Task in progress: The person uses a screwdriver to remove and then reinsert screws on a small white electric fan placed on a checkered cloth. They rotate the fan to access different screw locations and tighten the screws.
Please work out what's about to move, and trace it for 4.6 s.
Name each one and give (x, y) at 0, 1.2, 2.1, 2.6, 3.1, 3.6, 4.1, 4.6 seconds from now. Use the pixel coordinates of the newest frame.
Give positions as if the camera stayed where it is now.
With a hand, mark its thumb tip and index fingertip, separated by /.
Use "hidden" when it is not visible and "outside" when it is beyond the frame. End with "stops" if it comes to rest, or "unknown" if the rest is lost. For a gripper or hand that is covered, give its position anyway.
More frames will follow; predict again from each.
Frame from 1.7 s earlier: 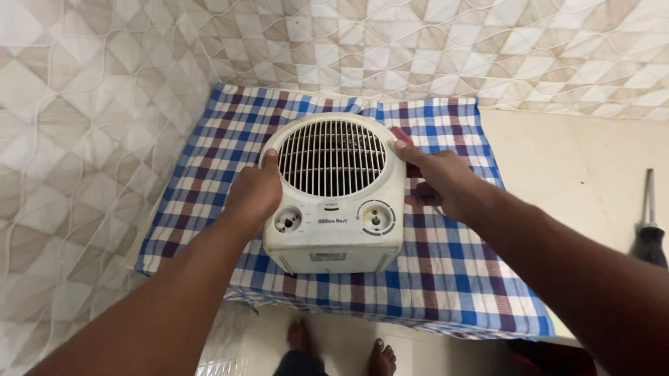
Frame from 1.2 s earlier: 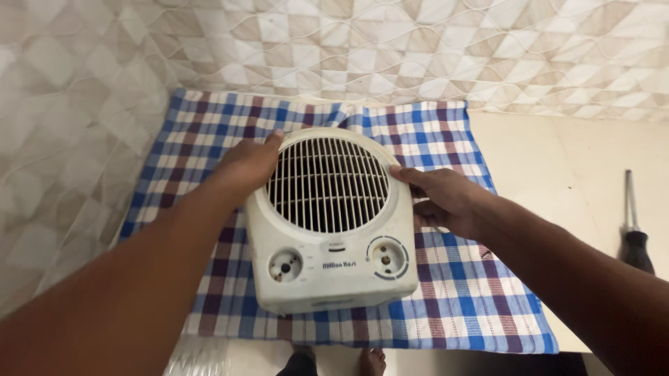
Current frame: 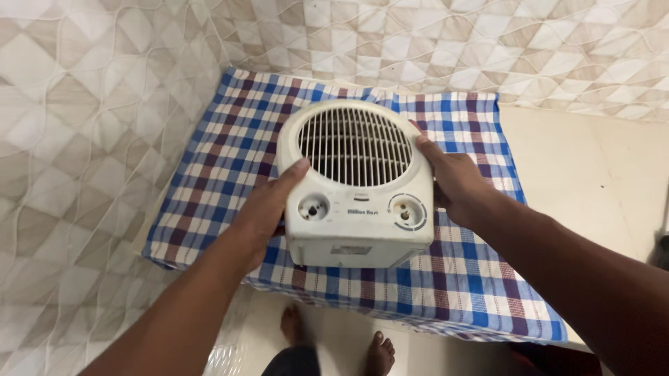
small white electric fan: (355, 183) (256, 115) (303, 166) (303, 166) (303, 176) (293, 181) stops
red-handled screwdriver: hidden (333, 128) (421, 155) (412, 156) (439, 159) (401, 169) (327, 216) (307, 200)
left hand: (305, 160)/(311, 188) (292, 169)/(277, 121) (285, 228)/(304, 195) (288, 222)/(303, 200) (292, 254)/(305, 225) (321, 280)/(321, 270) (285, 269)/(300, 258) (237, 243)/(232, 231)
right hand: (420, 139)/(407, 167) (332, 137)/(305, 146) (415, 158)/(392, 165) (407, 157)/(383, 167) (434, 162)/(411, 169) (400, 180)/(369, 194) (328, 233)/(299, 245) (302, 226)/(281, 226)

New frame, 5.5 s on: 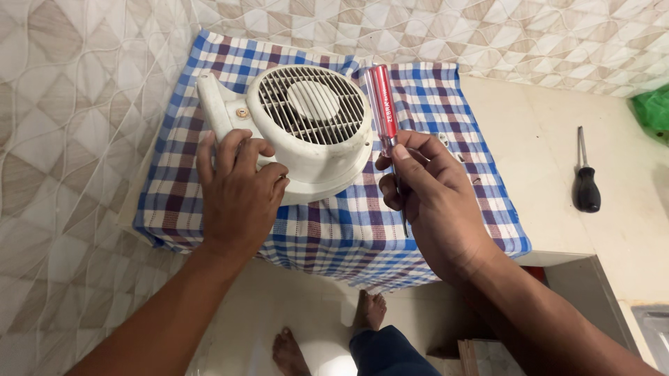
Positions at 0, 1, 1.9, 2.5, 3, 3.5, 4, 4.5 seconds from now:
small white electric fan: (295, 134) (282, 131) (294, 128) (294, 130) (285, 129) (292, 132) stops
red-handled screwdriver: (390, 144) (310, 103) (285, 123) (281, 129) (277, 123) (277, 131) (281, 134) (285, 139)
left hand: (287, 184)/(284, 176) (264, 177)/(203, 100) (267, 178)/(207, 105) (267, 179)/(221, 107) (284, 139)/(264, 118) (284, 147)/(280, 127) (290, 149)/(278, 134) (286, 155)/(281, 130)
right hand: (400, 149)/(388, 146) (305, 107)/(312, 68) (281, 132)/(283, 87) (269, 140)/(291, 105) (260, 137)/(287, 105) (286, 92)/(277, 77) (264, 98)/(306, 91) (281, 109)/(294, 101)

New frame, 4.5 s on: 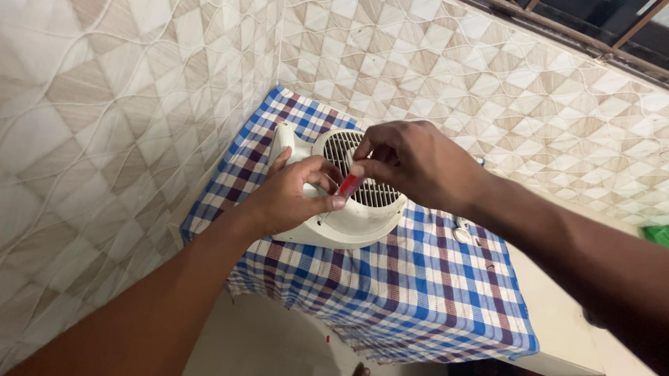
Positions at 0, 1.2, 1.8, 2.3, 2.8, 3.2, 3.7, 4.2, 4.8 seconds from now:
right hand: (355, 169)/(363, 166) (334, 167)/(361, 168) (346, 163)/(349, 154) (336, 172)/(343, 163) (338, 176)/(340, 170) (341, 181)/(338, 172) (347, 186)/(340, 167) (339, 181)/(332, 166) (345, 169)/(337, 156)

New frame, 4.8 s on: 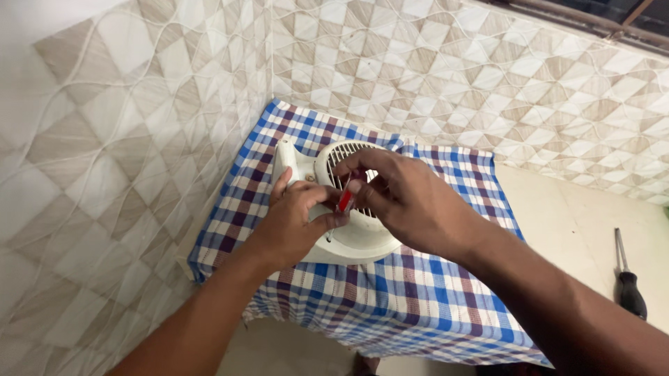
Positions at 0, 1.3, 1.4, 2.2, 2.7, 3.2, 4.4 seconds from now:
right hand: (349, 190)/(339, 175) (348, 183)/(345, 164) (354, 178)/(345, 163) (352, 181)/(342, 168) (350, 185)/(350, 172) (343, 191)/(367, 185) (349, 189)/(340, 173)

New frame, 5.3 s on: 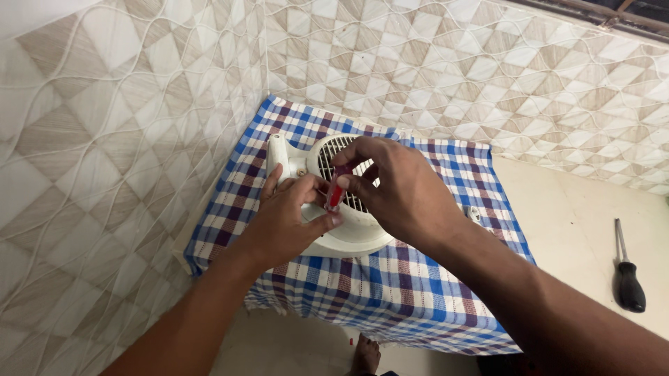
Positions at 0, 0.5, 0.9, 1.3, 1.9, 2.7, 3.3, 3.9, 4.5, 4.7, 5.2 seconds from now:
left hand: (340, 220)/(328, 192) (334, 211)/(331, 205) (341, 218)/(325, 192) (331, 210)/(325, 193) (338, 213)/(325, 194) (339, 219)/(329, 201) (334, 212)/(327, 197) (327, 202)/(333, 202) stops
right hand: (336, 182)/(338, 169) (337, 185)/(328, 167) (327, 184)/(336, 169) (326, 184)/(322, 169) (319, 188)/(340, 177) (315, 189)/(357, 179) (333, 174)/(342, 170) (332, 181)/(330, 173) (327, 176)/(322, 163) (340, 177)/(324, 163) (326, 177)/(343, 171)

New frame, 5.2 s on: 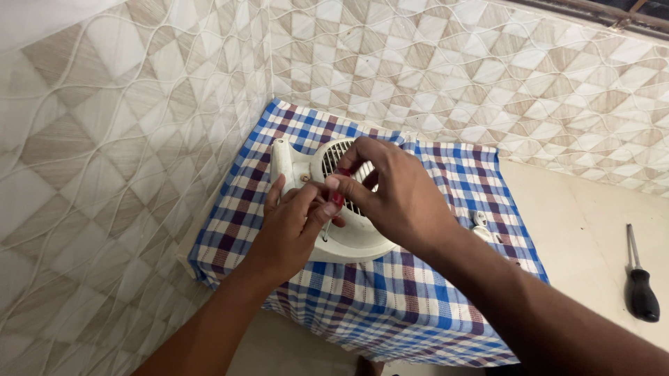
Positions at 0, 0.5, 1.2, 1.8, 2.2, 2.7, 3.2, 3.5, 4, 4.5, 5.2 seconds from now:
left hand: (331, 202)/(334, 202) (330, 202)/(330, 201) (323, 200)/(332, 201) (326, 204)/(334, 200) (336, 224)/(330, 204) (337, 225)/(323, 210) (334, 222)/(323, 201) (336, 220)/(322, 207) (338, 222)/(321, 204) (339, 220)/(324, 194) (333, 218)/(324, 198)
right hand: (331, 183)/(348, 176) (328, 185)/(338, 178) (326, 185)/(341, 179) (330, 192)/(326, 175) (326, 198)/(333, 188) (316, 203)/(331, 199) (313, 199)/(349, 201) (327, 202)/(337, 190) (321, 197)/(343, 186) (326, 209)/(319, 191) (323, 202)/(317, 180)

